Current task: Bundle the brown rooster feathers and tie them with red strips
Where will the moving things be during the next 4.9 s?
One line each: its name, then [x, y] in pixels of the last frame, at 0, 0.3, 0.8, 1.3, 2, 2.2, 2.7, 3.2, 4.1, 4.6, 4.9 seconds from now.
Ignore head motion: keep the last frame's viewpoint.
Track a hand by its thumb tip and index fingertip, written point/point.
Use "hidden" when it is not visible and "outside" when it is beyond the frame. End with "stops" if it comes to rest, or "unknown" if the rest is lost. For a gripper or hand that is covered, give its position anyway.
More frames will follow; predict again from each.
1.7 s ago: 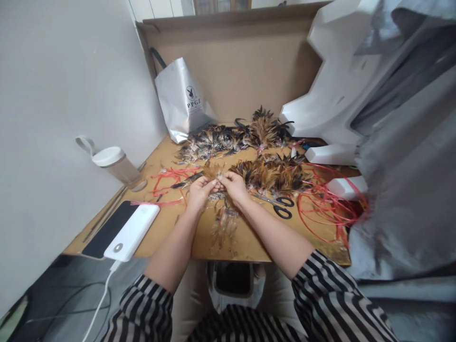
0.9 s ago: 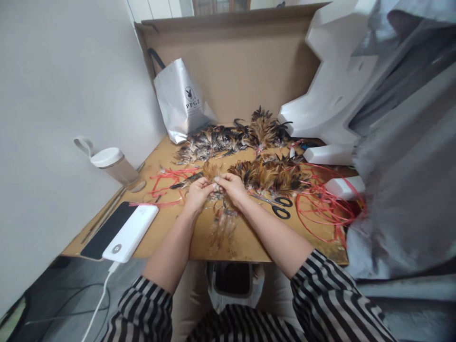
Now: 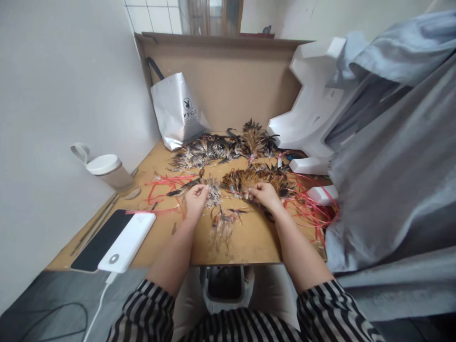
brown and cream feather bunch: hidden hidden hidden hidden hidden hidden hidden hidden [211, 182] [205, 181] [202, 180]
left hand: [208, 187]/[208, 188] [207, 187]/[207, 188] [205, 186]/[205, 187] [200, 184]/[201, 186] [201, 185]/[202, 186] [201, 184]/[202, 186] [196, 183]/[198, 185] [190, 181]/[192, 183] [199, 183]/[201, 185] [207, 186]/[207, 190] [204, 184]/[203, 191]
right hand: [250, 189]/[252, 195] [250, 189]/[253, 191] [245, 188]/[244, 187] [218, 186]/[217, 188] [243, 181]/[242, 177] [245, 179]/[244, 176] [246, 174]/[243, 172] [209, 190]/[207, 189] [218, 181]/[218, 180] [212, 185]/[212, 185] [214, 184]/[213, 183]

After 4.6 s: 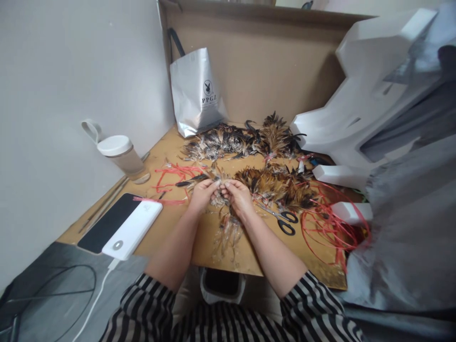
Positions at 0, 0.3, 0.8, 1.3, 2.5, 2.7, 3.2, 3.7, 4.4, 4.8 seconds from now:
left hand: [219, 183]/[219, 187] [216, 181]/[214, 188] [219, 183]/[216, 189] [221, 185]/[217, 191] [224, 191]/[224, 191] [223, 190]/[223, 190] [223, 190]/[225, 190] [221, 186]/[219, 187] [225, 190]/[222, 190] [226, 191]/[223, 191]
right hand: [226, 183]/[225, 183] [227, 183]/[227, 181] [225, 185]/[224, 185] [226, 186]/[226, 182] [225, 186]/[230, 178] [225, 186]/[231, 175] [228, 185]/[232, 175] [229, 181]/[231, 179] [225, 185]/[227, 189] [225, 186]/[227, 189]

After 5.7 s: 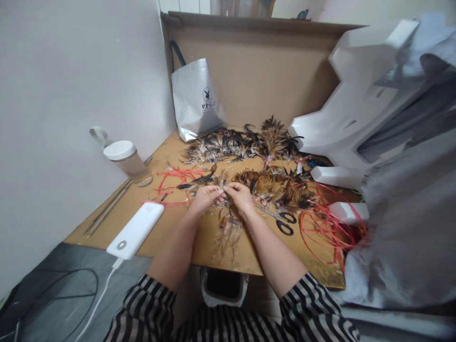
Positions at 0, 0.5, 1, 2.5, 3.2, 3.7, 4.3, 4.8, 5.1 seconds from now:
brown and cream feather bunch: [222, 181] [222, 181] [220, 179] [207, 173] [196, 168] [200, 171] [215, 180] [219, 180] [221, 180]
left hand: [224, 192]/[225, 194] [225, 193]/[225, 196] [223, 191]/[223, 193] [213, 183]/[213, 183] [205, 180]/[204, 179] [209, 182]/[208, 182] [218, 189]/[218, 189] [221, 190]/[218, 192] [222, 189]/[220, 192]
right hand: [225, 187]/[226, 190] [225, 187]/[226, 192] [224, 188]/[226, 186] [224, 189]/[224, 189] [217, 196]/[217, 195] [222, 189]/[224, 192] stops

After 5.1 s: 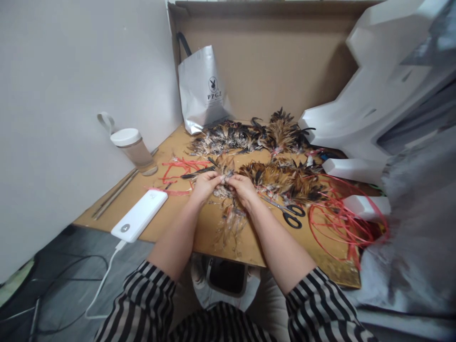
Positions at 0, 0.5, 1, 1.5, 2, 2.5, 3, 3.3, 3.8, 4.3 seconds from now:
brown and cream feather bunch: [225, 168] [227, 169] [224, 167] [224, 168] [223, 168] [226, 169] [211, 160] [210, 158] [213, 160] [224, 167]
left hand: [225, 177]/[223, 180] [229, 179]/[226, 180] [226, 177]/[223, 179] [227, 179]/[227, 181] [226, 178]/[225, 181] [228, 181]/[226, 183] [219, 173]/[219, 175] [217, 171]/[216, 173] [219, 173]/[218, 175] [226, 179]/[227, 180]
right hand: [225, 178]/[230, 183] [229, 176]/[233, 182] [229, 174]/[233, 178] [230, 175]/[231, 179] [229, 175]/[232, 179] [228, 175]/[232, 180] [228, 179]/[229, 180] [224, 189]/[224, 189] [231, 175]/[233, 178] [228, 175]/[228, 178]

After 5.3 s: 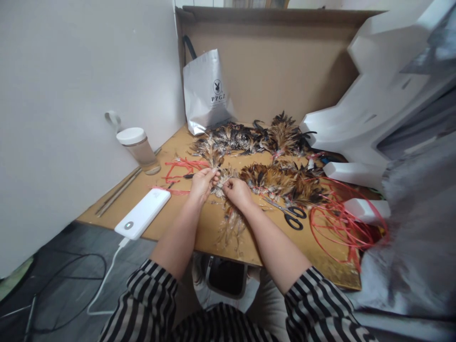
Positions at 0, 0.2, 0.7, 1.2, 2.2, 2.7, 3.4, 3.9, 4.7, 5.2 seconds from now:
brown and cream feather bunch: [212, 158] [211, 157] [210, 157] [214, 159] [224, 167] [227, 169] [229, 168] [228, 167] [214, 160] [215, 160]
left hand: [218, 169]/[217, 173] [218, 169]/[217, 172] [216, 167]/[214, 170] [219, 170]/[219, 173] [226, 178]/[225, 179] [231, 180]/[230, 182] [232, 181]/[232, 183] [231, 180]/[230, 183] [220, 171]/[220, 172] [220, 172]/[221, 172]
right hand: [226, 187]/[225, 189] [229, 184]/[227, 186] [226, 184]/[225, 186] [234, 172]/[234, 175] [229, 175]/[230, 175] [230, 174]/[233, 177] [230, 175]/[233, 179] [230, 174]/[232, 178] [238, 184]/[238, 186] [242, 178]/[239, 176]

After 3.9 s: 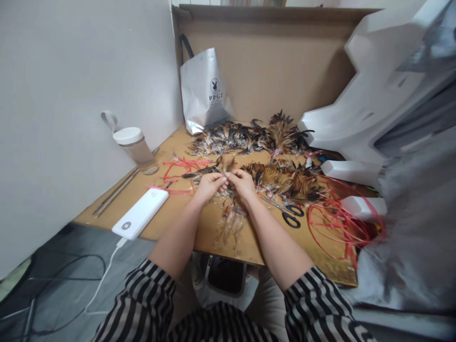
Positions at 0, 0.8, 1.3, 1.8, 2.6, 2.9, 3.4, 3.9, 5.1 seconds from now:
brown and cream feather bunch: [225, 166] [212, 160] [212, 159] [212, 160] [214, 160] [216, 163] [223, 167] stops
left hand: [228, 179]/[228, 182] [217, 171]/[218, 171] [218, 171]/[218, 172] [218, 171]/[218, 171] [220, 172]/[221, 171] [223, 174]/[223, 174] [225, 176]/[225, 178] stops
right hand: [227, 173]/[229, 177] [236, 183]/[236, 185] [240, 177]/[237, 175] [232, 177]/[230, 175] [234, 179]/[235, 181] [235, 173]/[238, 175] [229, 175]/[232, 178] [228, 176]/[232, 180] [227, 175]/[230, 177]

